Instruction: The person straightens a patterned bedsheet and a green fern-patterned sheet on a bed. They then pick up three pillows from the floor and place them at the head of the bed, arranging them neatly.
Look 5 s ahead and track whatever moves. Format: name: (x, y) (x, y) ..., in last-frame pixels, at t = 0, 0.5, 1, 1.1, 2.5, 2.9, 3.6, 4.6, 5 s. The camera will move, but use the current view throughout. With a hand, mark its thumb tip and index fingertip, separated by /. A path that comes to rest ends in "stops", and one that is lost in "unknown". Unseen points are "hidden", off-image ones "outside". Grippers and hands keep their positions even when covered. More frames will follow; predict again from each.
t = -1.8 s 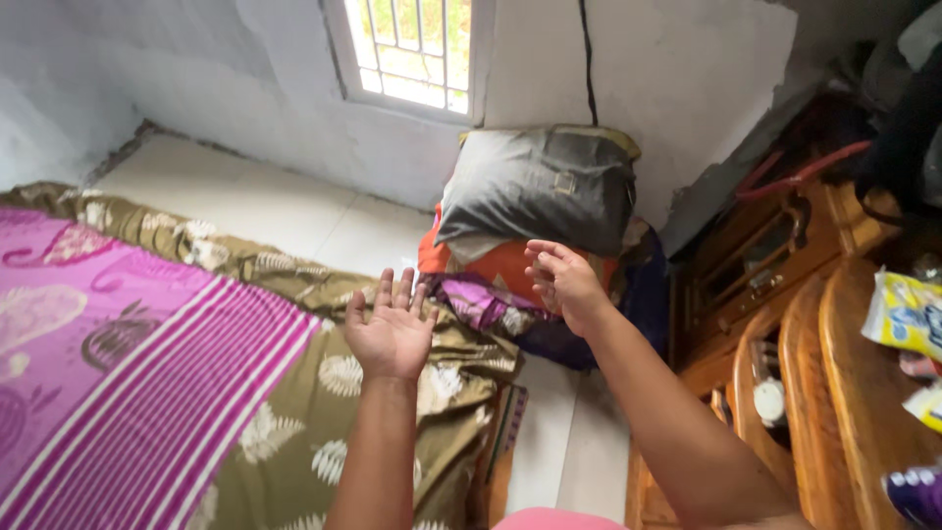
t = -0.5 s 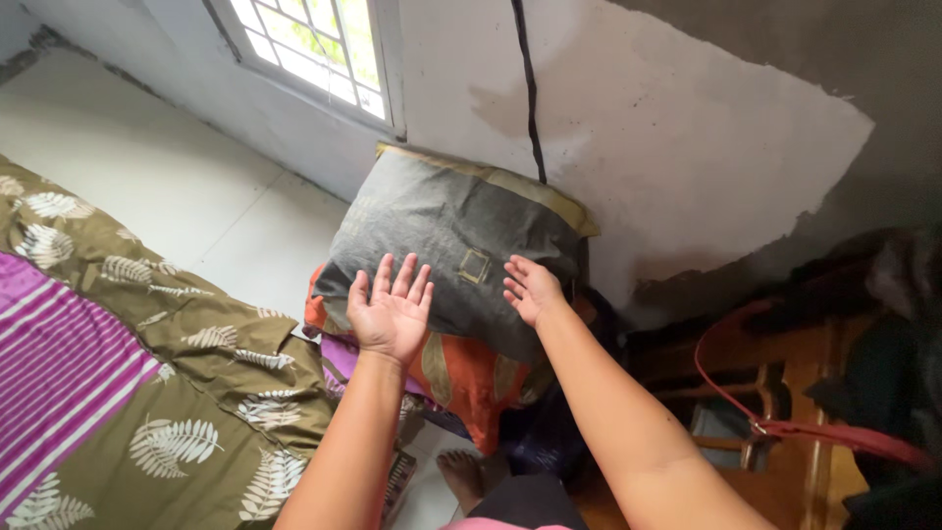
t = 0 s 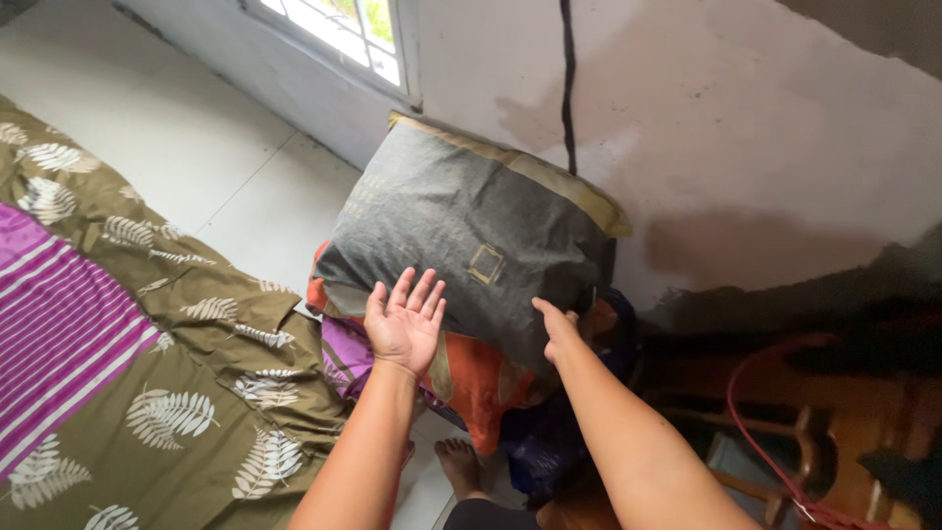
dark gray pillow with yellow trim: (468, 238) (474, 239) (426, 240) (384, 269) (180, 503) (192, 485) (174, 489) (154, 507) (154, 514)
left hand: (379, 283)/(413, 266) (372, 305)/(405, 290) (298, 335)/(351, 327) (218, 371)/(283, 357) outside outside outside outside outside
right hand: (535, 300)/(557, 306) (527, 294)/(549, 306) (395, 255)/(399, 228) (288, 287)/(293, 262) (117, 482)/(144, 465) (231, 441)/(258, 408) (137, 419)/(140, 399) outside outside/(23, 518)

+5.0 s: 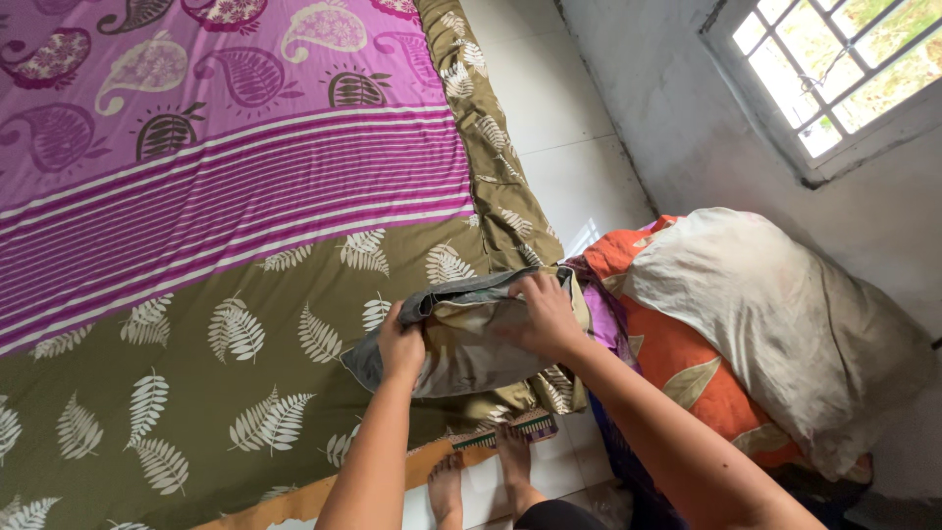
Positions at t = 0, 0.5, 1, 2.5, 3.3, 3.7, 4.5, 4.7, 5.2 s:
dark gray pillow with yellow trim: (464, 336) (453, 350) (398, 322) outside outside outside outside outside outside
left hand: (415, 315)/(415, 299) (418, 331)/(414, 314) (317, 371)/(309, 317) outside outside outside outside outside outside
right hand: (502, 333)/(514, 292) (473, 380)/(458, 292) (374, 335)/(357, 294) outside outside outside outside outside outside

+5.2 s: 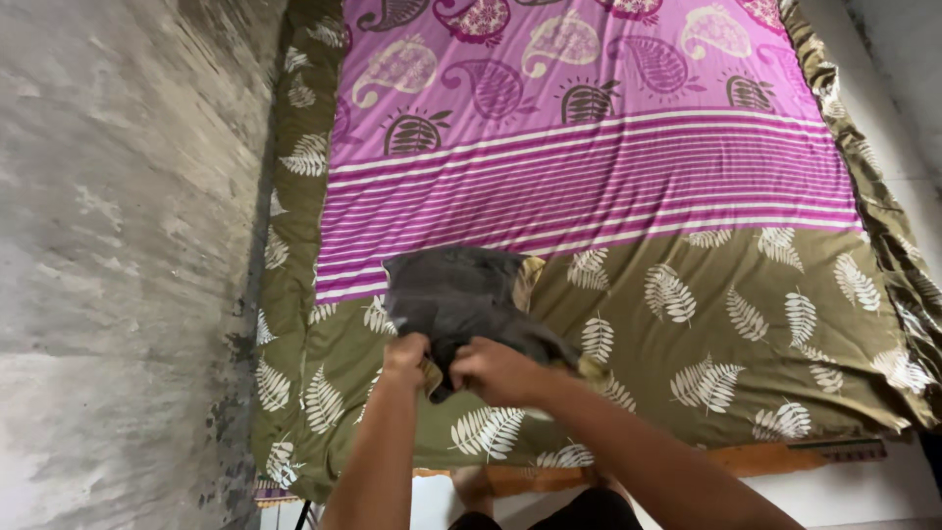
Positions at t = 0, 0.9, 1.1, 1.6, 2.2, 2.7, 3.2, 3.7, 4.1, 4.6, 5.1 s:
dark gray pillow with yellow trim: (468, 309) (460, 341) (452, 338) (452, 328) (404, 216) (374, 122) (380, 157) (380, 157) (380, 157) (380, 157) hidden
left hand: (412, 324)/(423, 321) (396, 324)/(387, 319) (394, 317)/(387, 318) (362, 348)/(371, 349) (309, 235)/(314, 226) (292, 241)/(254, 249) (350, 267)/(317, 262) (408, 291)/(440, 260) (655, 310)/(683, 279) outside outside
right hand: (474, 389)/(461, 386) (533, 354)/(528, 376) (512, 376)/(504, 395) (497, 324)/(500, 308) (462, 182)/(467, 155) (431, 239)/(454, 207) (467, 262)/(487, 235) (611, 268)/(619, 248) (891, 367)/(891, 340) outside outside

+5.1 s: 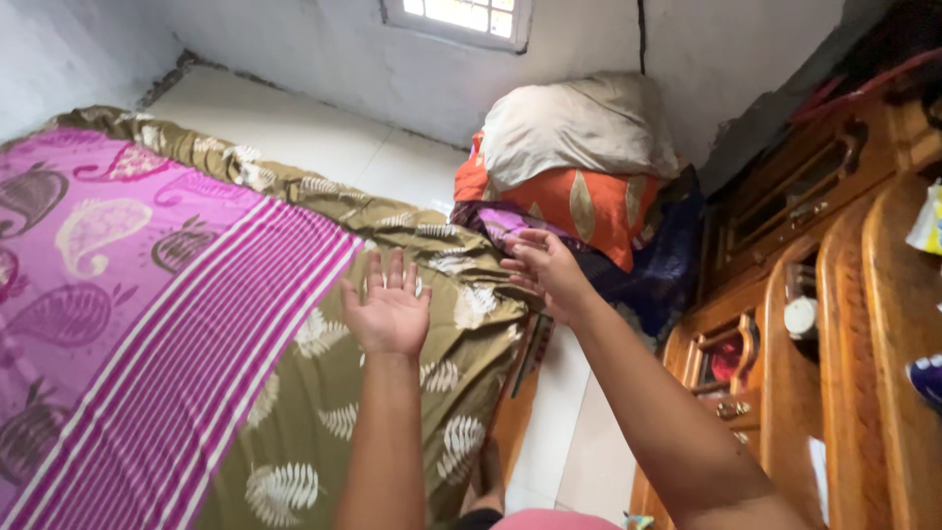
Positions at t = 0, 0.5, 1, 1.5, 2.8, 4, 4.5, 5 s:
off-white pillow: (574, 130) (574, 130) (574, 130) (574, 130) (576, 48) (405, 328) (349, 451) outside
left hand: (342, 280)/(376, 251) (377, 175)/(408, 161) (469, 105)/(488, 96) (533, 93)/(550, 89) (538, 102)/(535, 123) (453, 391)/(417, 404) outside outside
right hand: (519, 247)/(520, 234) (530, 156)/(531, 153) (583, 79)/(582, 81) (630, 108)/(626, 112) outside (406, 213)/(391, 223) (299, 359)/(296, 366) (194, 453)/(202, 471)

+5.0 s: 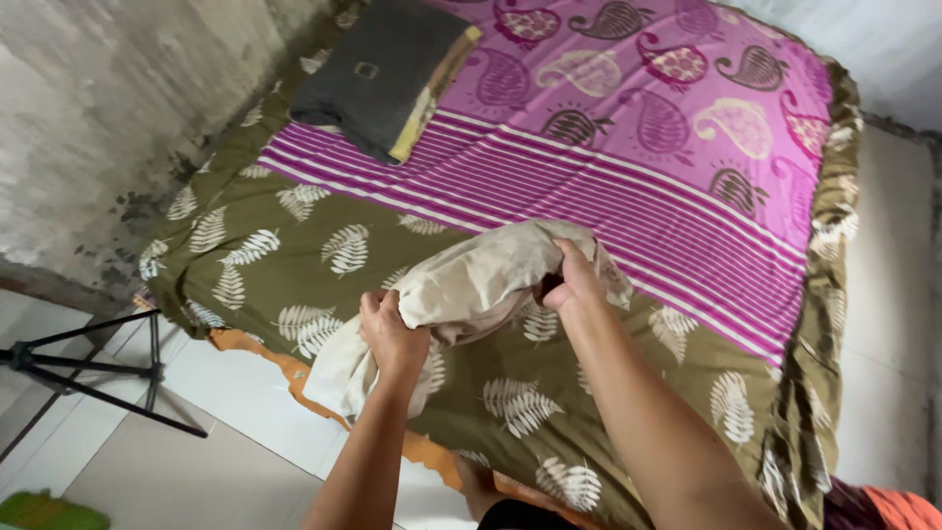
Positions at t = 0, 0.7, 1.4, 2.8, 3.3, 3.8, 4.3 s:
off-white pillow: (468, 287) (381, 229) (302, 181) stops
left hand: (414, 323)/(402, 298) (299, 235)/(281, 209) (287, 204)/(255, 170) (428, 261)/(426, 196) (571, 364)/(589, 296) (721, 474)/(764, 415) (856, 527)/(916, 483)
right hand: (554, 235)/(536, 240) (424, 166)/(424, 169) (375, 157)/(379, 153) (541, 270)/(548, 267) (706, 447)/(711, 441) outside outside

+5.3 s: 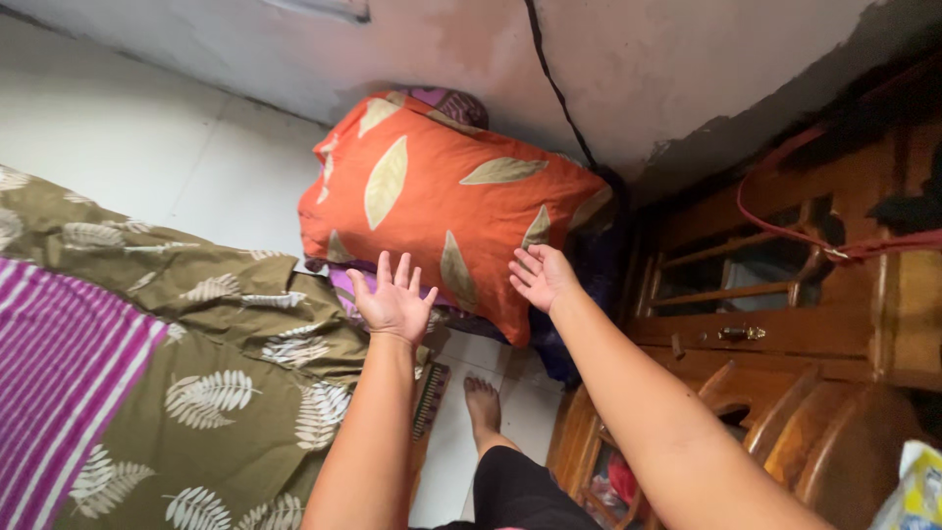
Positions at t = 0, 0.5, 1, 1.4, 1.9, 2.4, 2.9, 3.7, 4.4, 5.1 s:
orange leaf-patterned pillow: (442, 203) (442, 203) (442, 203) (458, 196) (428, 228) (257, 370) outside outside outside outside
left hand: (346, 271)/(385, 250) (410, 234)/(443, 229) (404, 253)/(437, 246) (426, 263)/(441, 283) (352, 280)/(365, 270) (125, 489)/(139, 453) outside outside outside outside
right hand: (534, 247)/(525, 248) (532, 231)/(536, 256) (508, 262)/(540, 283) (503, 230)/(498, 234) (392, 254)/(378, 222) (333, 439)/(324, 440) (153, 490)/(139, 525) outside outside outside

